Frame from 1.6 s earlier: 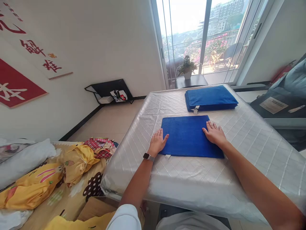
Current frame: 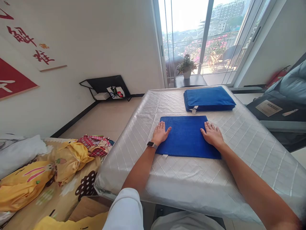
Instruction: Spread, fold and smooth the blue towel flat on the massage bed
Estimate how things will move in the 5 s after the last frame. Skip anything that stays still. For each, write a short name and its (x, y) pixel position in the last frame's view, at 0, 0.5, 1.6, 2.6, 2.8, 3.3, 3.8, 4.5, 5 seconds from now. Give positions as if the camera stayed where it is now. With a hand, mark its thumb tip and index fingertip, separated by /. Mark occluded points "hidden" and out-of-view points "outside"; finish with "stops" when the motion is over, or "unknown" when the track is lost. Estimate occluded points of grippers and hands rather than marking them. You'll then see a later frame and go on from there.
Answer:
left hand: (170, 127)/(164, 123) (171, 128)/(164, 122) (207, 122)/(203, 119) (169, 120)/(163, 117) (169, 121)/(163, 117) (169, 120)/(163, 117) (178, 121)/(173, 116) (175, 123)/(169, 119) (172, 122)/(165, 118)
right hand: (202, 129)/(205, 123) (200, 122)/(203, 117) (203, 124)/(203, 117) (200, 122)/(203, 117) (200, 122)/(204, 117) (201, 125)/(205, 119) stops

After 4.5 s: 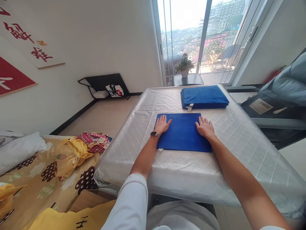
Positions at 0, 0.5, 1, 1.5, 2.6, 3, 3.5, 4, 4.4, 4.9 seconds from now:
left hand: (171, 120)/(166, 116) (168, 119)/(162, 115) (168, 119)/(162, 115) (197, 133)/(194, 124) (169, 130)/(164, 123) (169, 129)/(164, 123) (167, 127)/(162, 121) (201, 141)/(199, 132) (166, 142)/(162, 133) (164, 144)/(158, 134)
right hand: (197, 122)/(200, 117) (197, 122)/(200, 117) (196, 128)/(201, 122) (196, 130)/(200, 123) (196, 129)/(200, 123) (197, 137)/(201, 129) (197, 140)/(201, 131) stops

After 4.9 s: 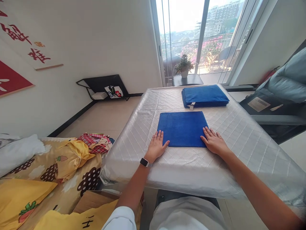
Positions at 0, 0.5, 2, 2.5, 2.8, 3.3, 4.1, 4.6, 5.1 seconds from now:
left hand: (169, 141)/(162, 132) (169, 142)/(162, 132) (175, 125)/(169, 120) (167, 123)/(161, 119) (167, 123)/(161, 119) (167, 123)/(161, 119) (200, 117)/(196, 114) (171, 116)/(167, 113) (170, 116)/(165, 113)
right hand: (201, 136)/(203, 129) (200, 130)/(202, 124) (198, 125)/(201, 119) (199, 123)/(201, 118) (197, 117)/(199, 113) stops

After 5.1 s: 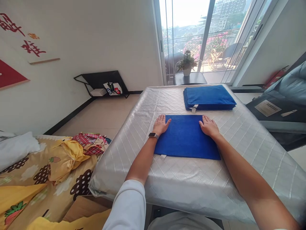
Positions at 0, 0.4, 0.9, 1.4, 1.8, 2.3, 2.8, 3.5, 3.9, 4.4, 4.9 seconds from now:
left hand: (170, 119)/(164, 115) (171, 120)/(164, 115) (171, 120)/(164, 116) (177, 116)/(169, 112) (209, 122)/(206, 118) (170, 119)/(165, 115) (170, 119)/(164, 115) (172, 116)/(164, 114) (210, 122)/(205, 118) (177, 121)/(171, 116) (171, 121)/(165, 116)

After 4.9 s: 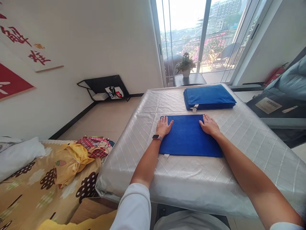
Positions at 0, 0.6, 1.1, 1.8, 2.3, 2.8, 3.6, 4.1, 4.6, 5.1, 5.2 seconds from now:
left hand: (173, 121)/(166, 117) (173, 121)/(167, 117) (172, 120)/(166, 116) (201, 126)/(195, 120) (172, 125)/(166, 121) (171, 125)/(165, 121) (200, 134)/(195, 125) (190, 132)/(184, 125) (171, 134)/(165, 128) (171, 133)/(164, 127) (178, 133)/(170, 126)
right hand: (200, 121)/(204, 115) (201, 121)/(206, 116) (201, 125)/(205, 119) (201, 125)/(205, 119) (201, 125)/(205, 119) (202, 126)/(206, 119) (203, 132)/(205, 125) (203, 132)/(205, 125) (204, 132)/(206, 124) (204, 138)/(207, 130) (204, 138)/(207, 130)

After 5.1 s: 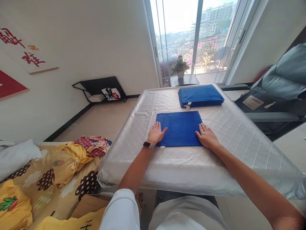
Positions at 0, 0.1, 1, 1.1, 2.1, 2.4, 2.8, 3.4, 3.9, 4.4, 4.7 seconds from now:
left hand: (167, 128)/(160, 123) (173, 128)/(166, 122) (166, 135)/(160, 128) (166, 135)/(160, 128) (204, 139)/(200, 130) (180, 142)/(177, 132) (167, 145)/(163, 135) (167, 146)/(167, 137) (176, 142)/(173, 133) (199, 133)/(195, 126) (174, 132)/(169, 125)
right hand: (196, 132)/(200, 125) (196, 131)/(199, 125) (197, 132)/(200, 125) (197, 131)/(199, 124) (201, 140)/(201, 132) (200, 140)/(201, 132) (201, 140)/(201, 131) (200, 136)/(199, 130) (195, 131)/(198, 124) stops

